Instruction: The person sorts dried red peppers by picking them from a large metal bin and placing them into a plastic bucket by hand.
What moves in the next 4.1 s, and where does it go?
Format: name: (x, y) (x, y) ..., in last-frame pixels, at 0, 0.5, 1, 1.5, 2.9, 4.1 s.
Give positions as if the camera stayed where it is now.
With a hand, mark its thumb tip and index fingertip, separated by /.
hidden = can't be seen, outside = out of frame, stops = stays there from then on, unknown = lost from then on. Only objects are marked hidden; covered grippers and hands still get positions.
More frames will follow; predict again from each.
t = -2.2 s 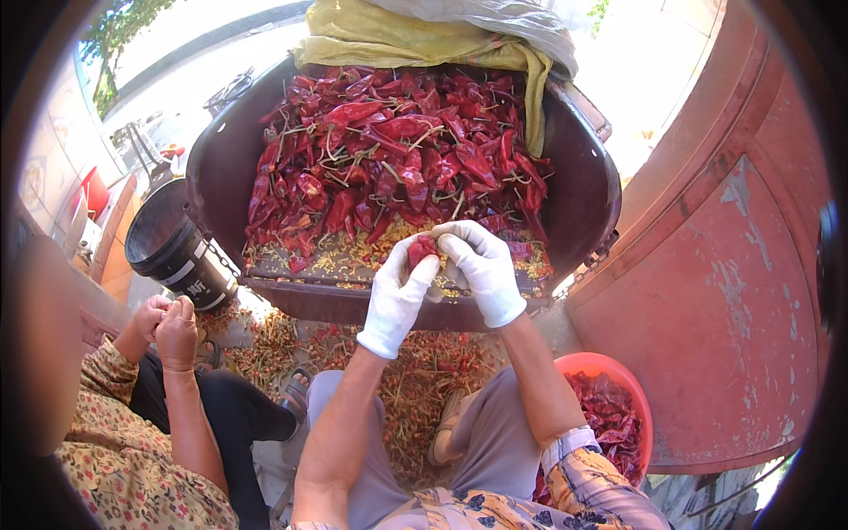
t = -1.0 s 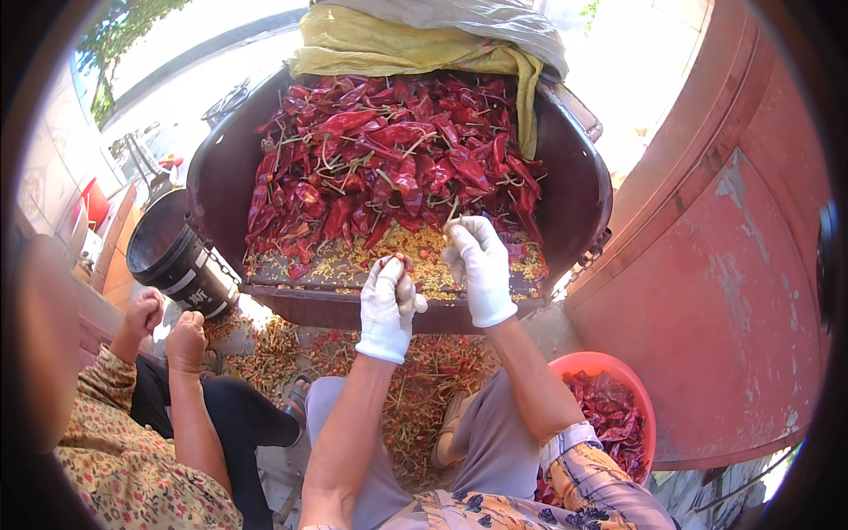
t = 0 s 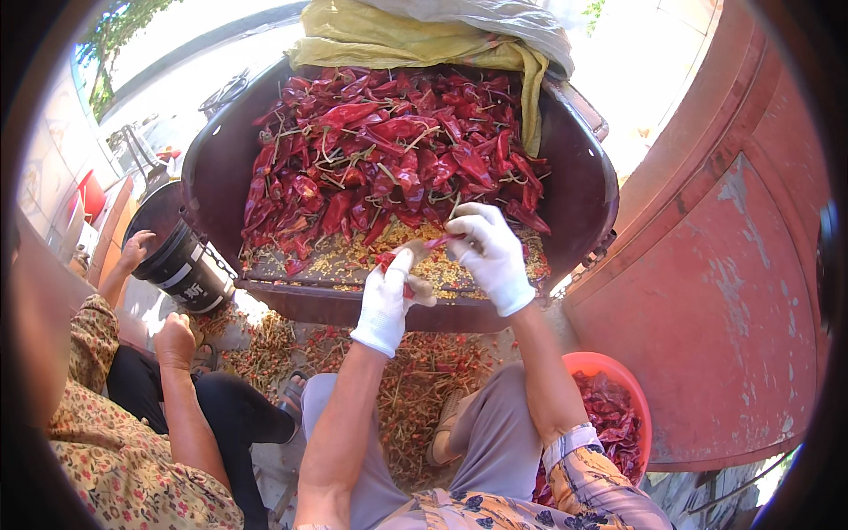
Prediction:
handful of dried red peppers: (390, 264) (407, 268) (407, 274) (394, 270) (391, 272) (396, 276)
left hand: (407, 253)/(420, 249) (433, 267)/(423, 255) (434, 272)/(430, 267) (421, 268)/(414, 263) (416, 272)/(405, 265) (421, 280)/(416, 271)
right hand: (456, 245)/(455, 226) (436, 257)/(435, 235) (444, 243)/(438, 245) (437, 258)/(437, 251) (426, 267)/(426, 255) (434, 267)/(424, 268)

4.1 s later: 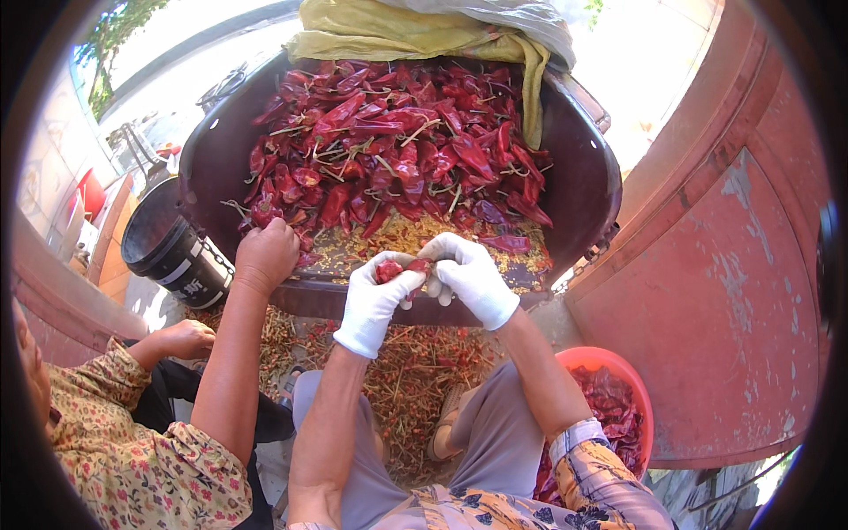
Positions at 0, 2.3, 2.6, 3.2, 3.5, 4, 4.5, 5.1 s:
handful of dried red peppers: (395, 270) (380, 267) (391, 261) (401, 268) (406, 263) (362, 256) (352, 264) (366, 255)
dark purplish dried pepper: (488, 211) (485, 204) (417, 234) (428, 248) (425, 253) hidden hidden hidden
left hand: (420, 274)/(415, 264) (404, 248)/(409, 239) (417, 245)/(415, 229) (423, 250)/(428, 233) (430, 255)/(435, 256) (378, 244)/(392, 236) (355, 235)/(368, 240) (387, 237)/(398, 239)
right hand: (433, 260)/(423, 262) (485, 215)/(488, 206) (434, 245)/(438, 237) (434, 238)/(435, 232) (444, 235)/(439, 236) (459, 248)/(444, 248) (435, 255)/(429, 261) (447, 247)/(444, 230)

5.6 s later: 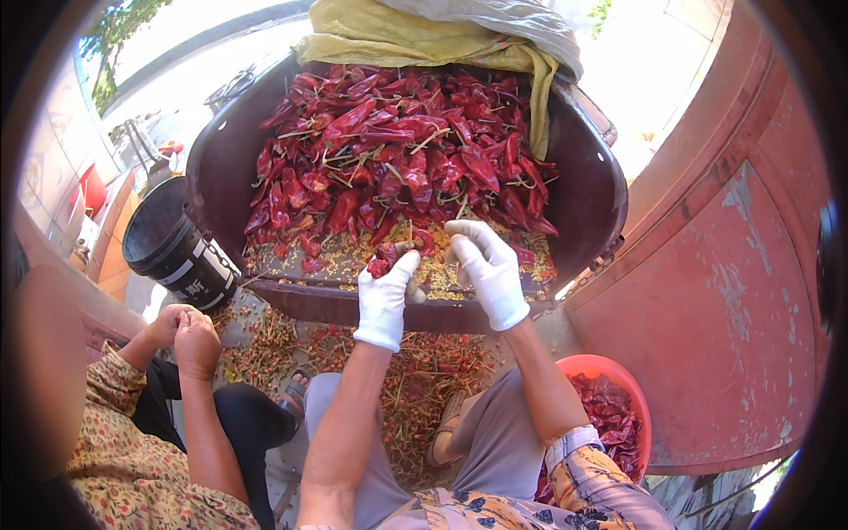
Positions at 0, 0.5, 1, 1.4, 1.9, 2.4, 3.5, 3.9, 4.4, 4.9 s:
handful of dried red peppers: (382, 261) (399, 266) (404, 266) (406, 268) (364, 261) (378, 266) (386, 262) (383, 264) (385, 256) (410, 258)
small dried red pepper: (423, 240) (421, 261) (443, 279) (441, 282) hidden hidden hidden hidden hidden hidden
slender dried red pepper: hidden hidden hidden hidden hidden hidden (452, 218) (441, 231) (423, 253) (428, 252)
left hand: (415, 255)/(413, 249) (433, 271)/(434, 266) (426, 268)/(429, 266) (432, 271)/(435, 271) (373, 252)/(373, 242) (405, 255)/(404, 248) (413, 251)/(405, 252) (407, 252)/(407, 252) (410, 246)/(409, 238) (435, 255)/(430, 240)
right hand: (451, 244)/(448, 228) (442, 259)/(443, 253) (446, 251)/(440, 252) (446, 252)/(443, 254) (431, 295)/(424, 299) (473, 233)/(478, 228) (447, 223)/(468, 197) (453, 244)/(465, 210) (450, 243)/(450, 230) (443, 249)/(442, 239)

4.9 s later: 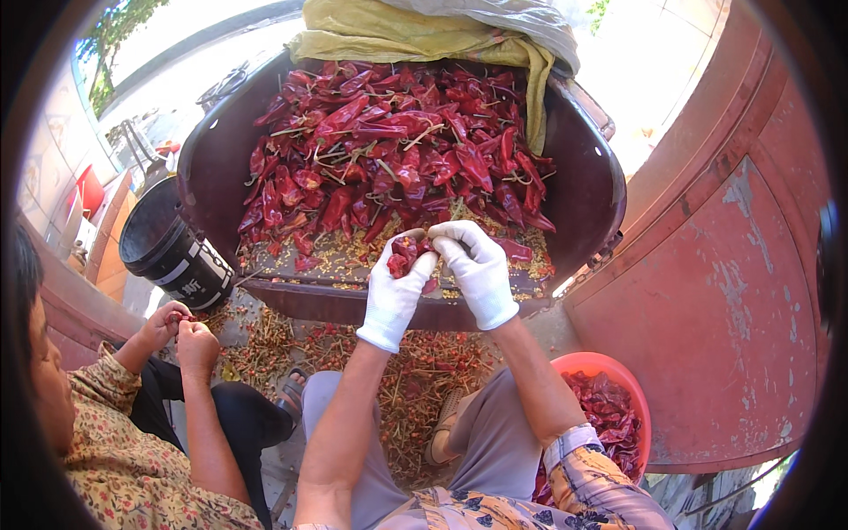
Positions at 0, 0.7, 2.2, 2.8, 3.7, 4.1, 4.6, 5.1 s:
handful of dried red peppers: (404, 256) (399, 263) (365, 258) (366, 256) (398, 269) (393, 270) stops
left hand: (429, 252)/(424, 237) (425, 264)/(426, 260) (386, 247)/(385, 242) (397, 251)/(389, 233) (429, 271)/(421, 268) (420, 268)/(420, 263) (419, 271)/(418, 265) (414, 269)/(419, 270)
right hand: (437, 246)/(436, 236) (448, 236)/(438, 248) (451, 236)/(459, 236) (432, 245)/(430, 232) (429, 260)/(425, 257) (432, 260)/(428, 261) (432, 267)/(425, 264) (436, 270)/(423, 265)

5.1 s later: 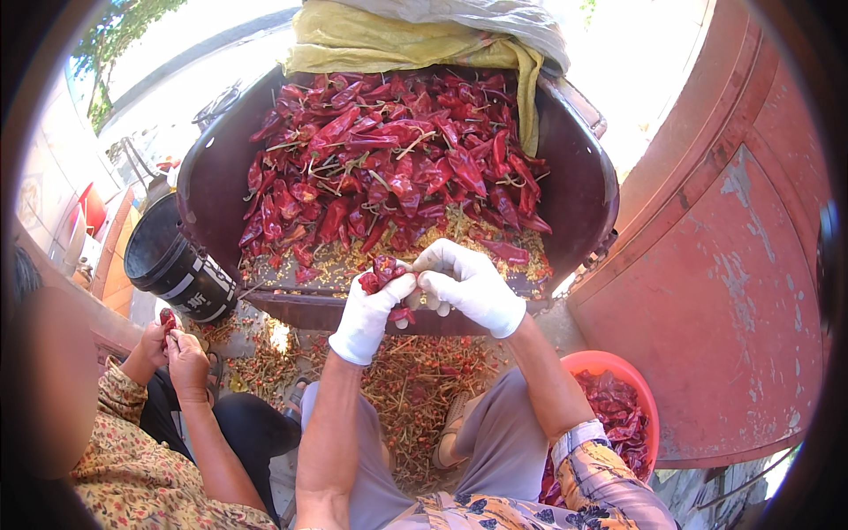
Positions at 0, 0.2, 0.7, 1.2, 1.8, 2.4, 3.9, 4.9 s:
handful of dried red peppers: (384, 278) (384, 278) (382, 279) (388, 283) (385, 278) (355, 277) (382, 271) (381, 278)
left hand: (410, 276)/(415, 278) (407, 274)/(413, 277) (410, 277)/(413, 270) (415, 279)/(413, 267) (408, 272)/(412, 266) (366, 257)/(363, 259) (407, 263)/(405, 253) (413, 277)/(408, 263)
right hand: (431, 277)/(418, 272) (430, 276)/(422, 271) (429, 272)/(421, 270) (434, 271)/(424, 269) (431, 273)/(423, 267) (441, 246)/(438, 235) (421, 272)/(424, 269) (447, 276)/(432, 286)

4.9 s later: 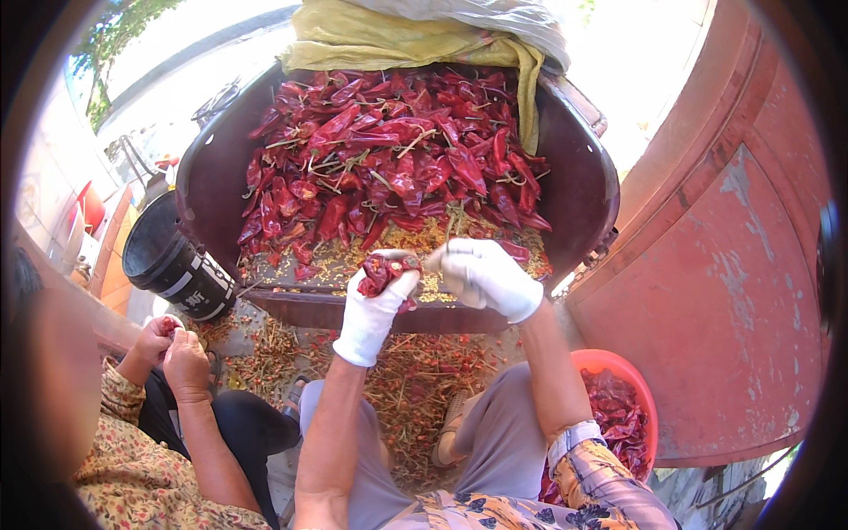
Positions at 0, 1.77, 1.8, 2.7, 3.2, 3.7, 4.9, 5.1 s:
handful of dried red peppers: (382, 276) (397, 286) (397, 286) (395, 288) (389, 284) (378, 274) (377, 262) (406, 273)
left hand: (413, 275)/(408, 261) (428, 286)/(417, 274) (428, 286)/(416, 273) (424, 285)/(415, 271) (422, 281)/(410, 269) (412, 275)/(393, 267) (404, 259)/(396, 251) (429, 271)/(417, 257)
right hand: (448, 275)/(433, 284) (436, 270)/(429, 269) (435, 270)/(428, 270) (440, 276)/(425, 268) (429, 273)/(422, 264) (441, 271)/(427, 259) (466, 221)/(461, 211) (469, 226)/(464, 219)

